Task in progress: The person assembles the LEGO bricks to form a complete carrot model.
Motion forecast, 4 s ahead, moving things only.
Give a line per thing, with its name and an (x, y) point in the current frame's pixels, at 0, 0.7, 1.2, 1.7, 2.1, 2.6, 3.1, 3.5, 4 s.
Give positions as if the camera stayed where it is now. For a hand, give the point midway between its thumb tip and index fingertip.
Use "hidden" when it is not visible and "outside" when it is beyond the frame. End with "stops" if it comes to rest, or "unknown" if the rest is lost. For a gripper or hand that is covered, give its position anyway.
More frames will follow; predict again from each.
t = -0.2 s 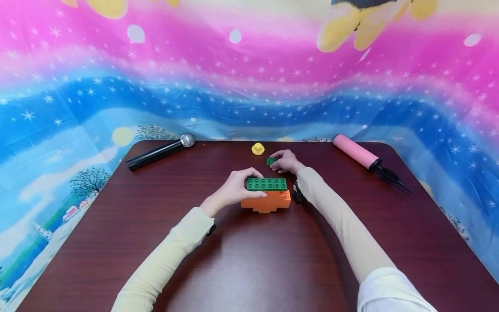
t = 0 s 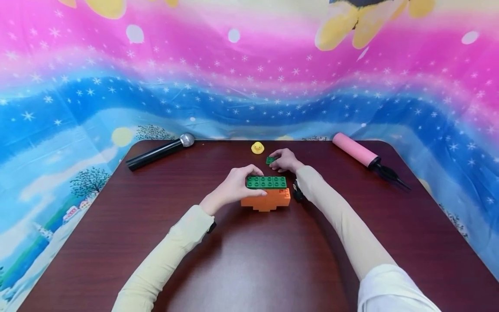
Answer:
orange and green LEGO carrot model: (266, 194) (266, 194) (266, 194) (266, 194) (266, 194) (266, 194) (266, 194) (267, 199) (268, 208)
small green square LEGO brick: (271, 160) (273, 164) (277, 170) (274, 177) (273, 179) (273, 178) (273, 179) (273, 184) (275, 193)
left hand: (261, 185) (257, 187) (258, 187) (258, 188) (258, 187) (258, 184) (259, 185) (260, 190) (260, 200)
right hand: (266, 161) (268, 164) (271, 170) (267, 178) (267, 180) (267, 181) (267, 182) (268, 185) (272, 177)

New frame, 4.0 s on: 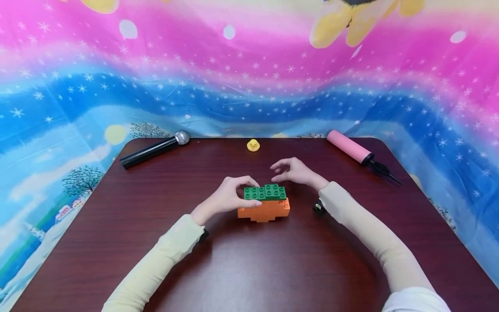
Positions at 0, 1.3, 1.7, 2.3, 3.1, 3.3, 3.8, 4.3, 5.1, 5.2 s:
small green square LEGO brick: hidden (272, 183) (273, 167) (267, 177) (263, 189) stops
left hand: (256, 197) (256, 205) (257, 204) (261, 197) (260, 197) (261, 197) (261, 198) (260, 198) (244, 204) (243, 206)
right hand: (268, 174) (268, 184) (269, 170) (263, 179) (259, 192) (258, 193) (258, 194) (258, 194) (287, 207) (286, 208)

